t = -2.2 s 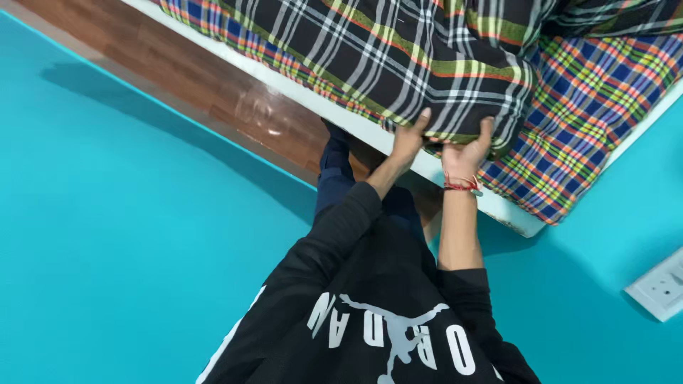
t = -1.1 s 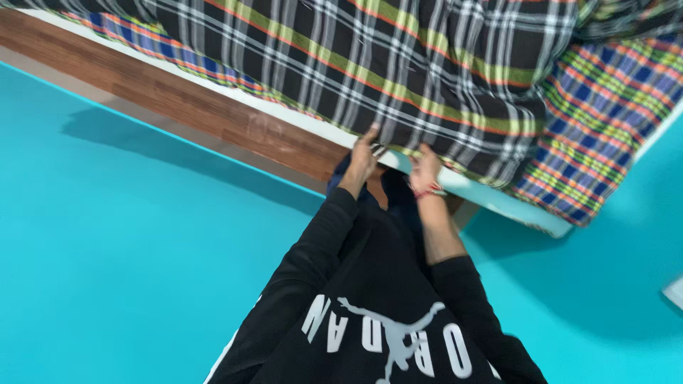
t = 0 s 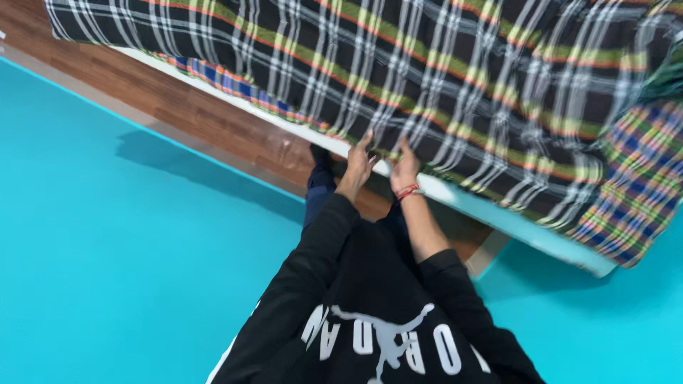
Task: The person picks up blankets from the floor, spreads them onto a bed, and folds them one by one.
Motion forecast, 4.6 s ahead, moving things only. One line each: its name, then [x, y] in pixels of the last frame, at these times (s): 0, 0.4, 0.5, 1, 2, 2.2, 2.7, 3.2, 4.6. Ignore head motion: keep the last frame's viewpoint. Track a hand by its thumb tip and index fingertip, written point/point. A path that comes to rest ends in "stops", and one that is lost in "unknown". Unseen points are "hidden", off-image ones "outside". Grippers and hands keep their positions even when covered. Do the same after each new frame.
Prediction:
black plaid padded blanket: [416, 75] [371, 84] [373, 83] [376, 90] [377, 44] [386, 27] [392, 36] [439, 83] [481, 115]
left hand: [371, 135]/[374, 138] [296, 97]/[301, 98] [293, 98]/[297, 97] [313, 113]/[321, 124] [489, 189]/[476, 196] [507, 199]/[481, 203] [518, 229]/[491, 218] [508, 215]/[504, 201] [532, 230]/[525, 238]
right hand: [405, 139]/[402, 137] [361, 133]/[361, 134] [363, 132]/[364, 136] [373, 139]/[375, 141] [508, 205]/[502, 201] [538, 219]/[520, 201] [545, 210]/[537, 199] [556, 229]/[557, 224] [615, 229]/[622, 237]

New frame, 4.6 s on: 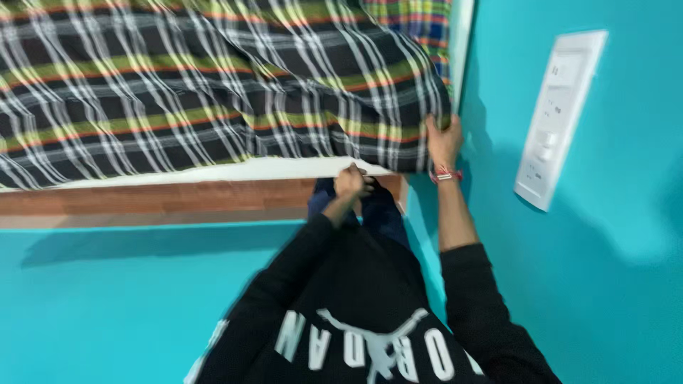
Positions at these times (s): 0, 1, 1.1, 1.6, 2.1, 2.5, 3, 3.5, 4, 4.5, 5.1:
black plaid padded blanket: [219, 85] [133, 26] [135, 24] [194, 6] [179, 1] outside outside outside outside outside [227, 68]
left hand: [360, 159]/[365, 168] [329, 67]/[340, 48] [327, 65]/[331, 54] [409, 29]/[421, 4] outside outside outside outside outside [403, 110]/[395, 76] [400, 147]/[407, 125]
right hand: [429, 117]/[444, 120] [352, 70]/[360, 70] [352, 70]/[359, 69] [427, 49]/[432, 49] outside outside outside outside outside [416, 108]/[449, 91] [442, 117]/[474, 109]

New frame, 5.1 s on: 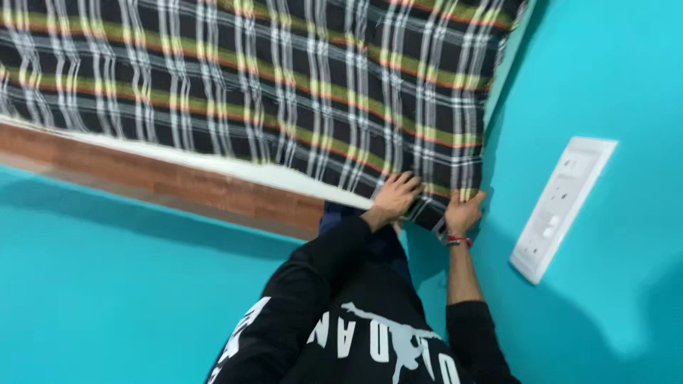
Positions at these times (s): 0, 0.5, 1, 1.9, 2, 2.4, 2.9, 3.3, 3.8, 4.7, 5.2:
black plaid padded blanket: [277, 80] [304, 96] [292, 92] [350, 62] [344, 69] [319, 48] [275, 26] [264, 38] [227, 24] outside [132, 10]
left hand: [410, 197]/[422, 180] [376, 184]/[366, 174] [292, 153]/[288, 159] [250, 148]/[252, 154] [232, 144]/[233, 152] [236, 167]/[238, 170] [154, 136]/[161, 141] [162, 147]/[165, 151] [36, 92]/[47, 106] outside outside
right hand: [454, 183]/[484, 184] [396, 183]/[395, 186] [381, 173]/[372, 183] [298, 161]/[303, 164] [289, 153]/[294, 158] [262, 157]/[261, 166] [191, 147]/[195, 161] [170, 143]/[181, 153] [92, 98]/[103, 112] [13, 109]/[17, 122] outside/[2, 123]

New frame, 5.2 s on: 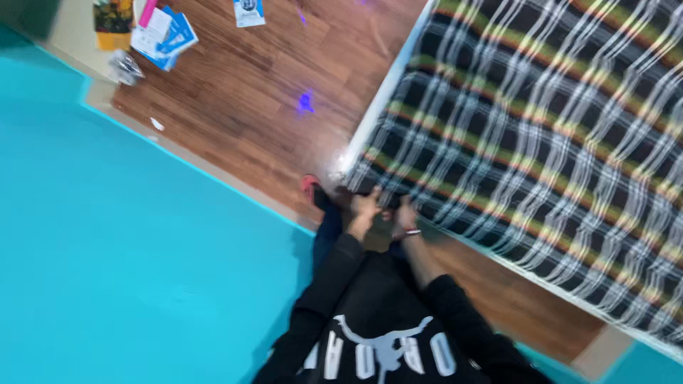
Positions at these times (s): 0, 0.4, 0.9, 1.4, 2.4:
black plaid padded blanket: [539, 144] [536, 131] stops
left hand: [379, 185]/[369, 198] [350, 173]/[350, 180] [304, 116]/[306, 118] [317, 36]/[319, 41] outside
right hand: [402, 191]/[389, 203] [353, 165]/[348, 175] [316, 121]/[311, 125] [346, 38]/[340, 43] outside

